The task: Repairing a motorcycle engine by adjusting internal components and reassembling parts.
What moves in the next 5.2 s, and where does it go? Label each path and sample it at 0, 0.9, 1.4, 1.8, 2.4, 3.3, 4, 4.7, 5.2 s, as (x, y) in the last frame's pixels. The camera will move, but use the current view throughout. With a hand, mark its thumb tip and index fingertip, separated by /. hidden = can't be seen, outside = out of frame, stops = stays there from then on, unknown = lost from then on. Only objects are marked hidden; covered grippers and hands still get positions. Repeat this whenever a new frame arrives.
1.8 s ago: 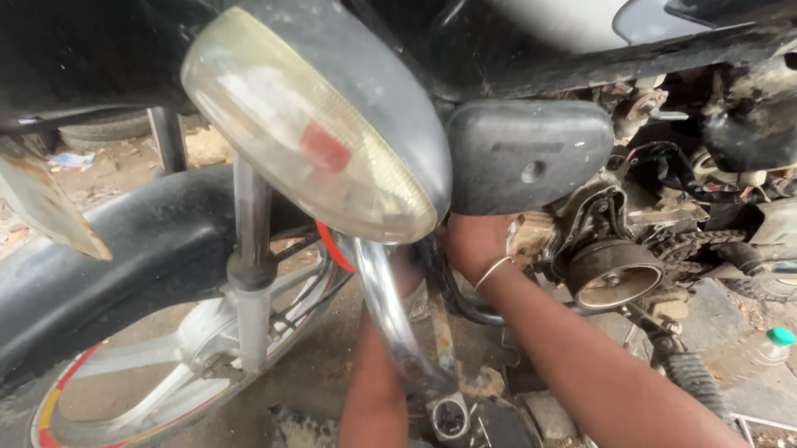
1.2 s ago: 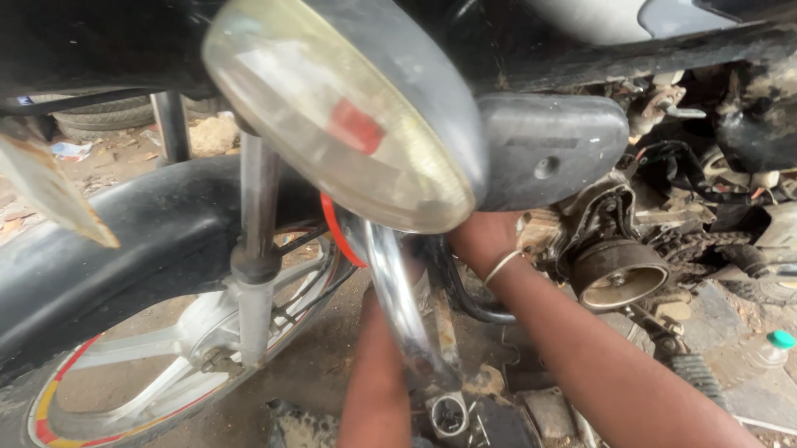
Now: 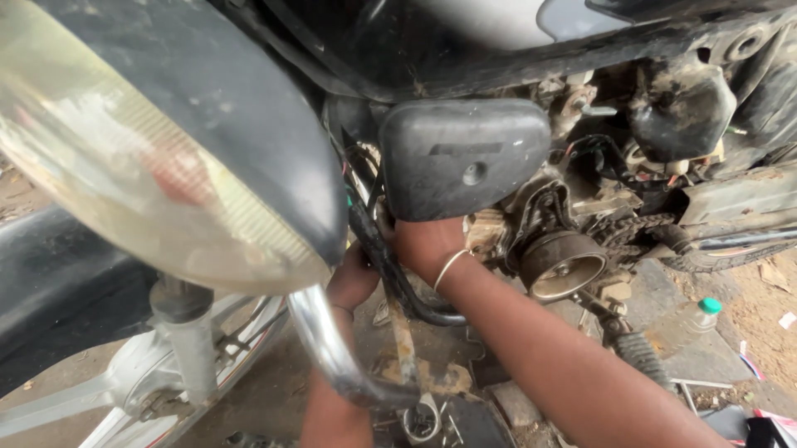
left hand: (388, 258)/(382, 240) (389, 262)/(384, 249) (390, 261)/(382, 245) (392, 266)/(388, 255) (389, 267)/(386, 246) (392, 267)/(391, 255) (394, 262)/(393, 244) (382, 269)/(376, 259) (375, 256)/(372, 251)
right hand: (385, 216)/(399, 204) (389, 221)/(392, 203) (388, 228)/(388, 203) (399, 230)/(401, 212) (406, 231)/(399, 221) (406, 230)/(401, 219) (408, 240)/(405, 229) (470, 300)/(461, 274) outside

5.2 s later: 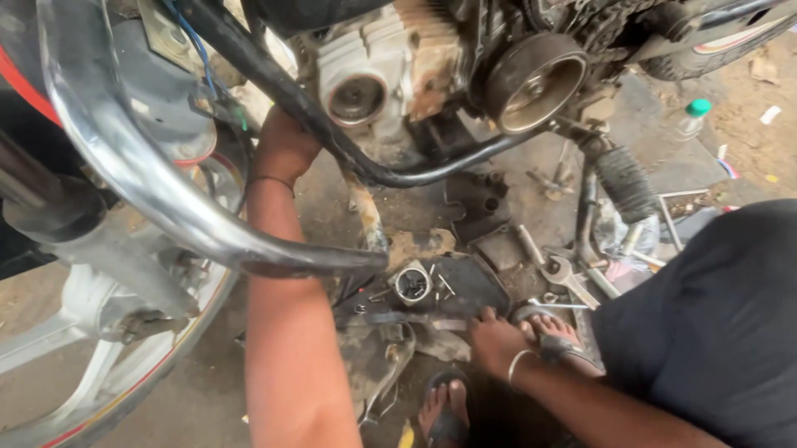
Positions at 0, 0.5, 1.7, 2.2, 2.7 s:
left hand: (330, 121)/(326, 115) (347, 113)/(346, 104) (343, 118)/(342, 101) (313, 128)/(307, 115) (369, 230)/(369, 220)
right hand: (478, 343)/(472, 322) (452, 369)/(443, 349) unknown

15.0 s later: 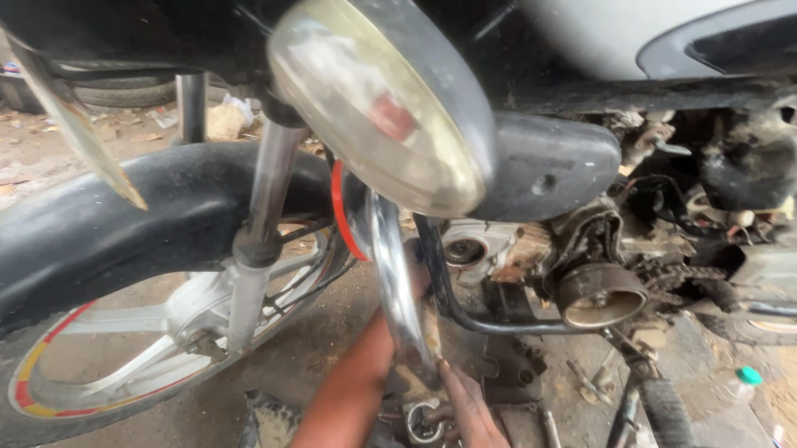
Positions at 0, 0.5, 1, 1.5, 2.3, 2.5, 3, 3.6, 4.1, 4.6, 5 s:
right hand: (437, 425)/(448, 362) (430, 439)/(450, 365) (451, 435)/(450, 377) (448, 437)/(446, 380) (452, 435)/(448, 382) (451, 427)/(451, 386) (445, 433)/(448, 384) (454, 432)/(452, 386) (452, 433)/(453, 382) (452, 430)/(452, 384) (451, 437)/(452, 382)

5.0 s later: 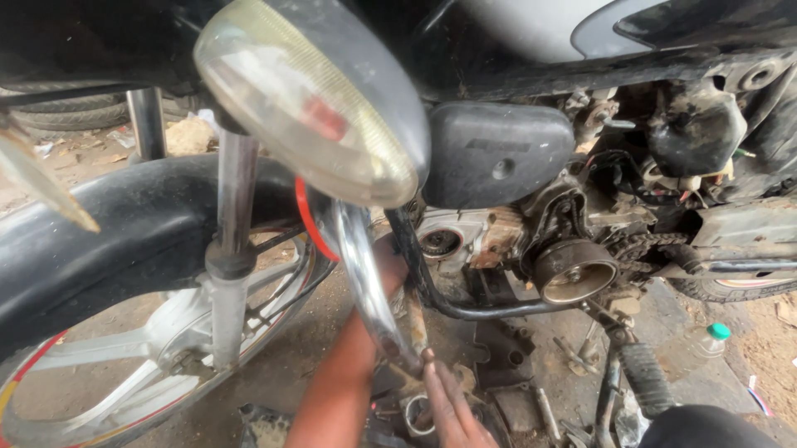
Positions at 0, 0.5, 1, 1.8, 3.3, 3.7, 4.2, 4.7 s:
left hand: (411, 249)/(412, 244) (426, 185)/(413, 170) (431, 193)/(421, 174) (431, 187)/(419, 167) (435, 187)/(421, 160) (439, 186)/(417, 155) (429, 188)/(408, 167) (422, 186)/(405, 165)
right hand: (441, 416)/(436, 364) (445, 417)/(434, 365) (436, 420)/(432, 368) (426, 434)/(431, 364) (424, 444)/(438, 364) outside/(440, 364) outside/(434, 363) outside/(430, 366)

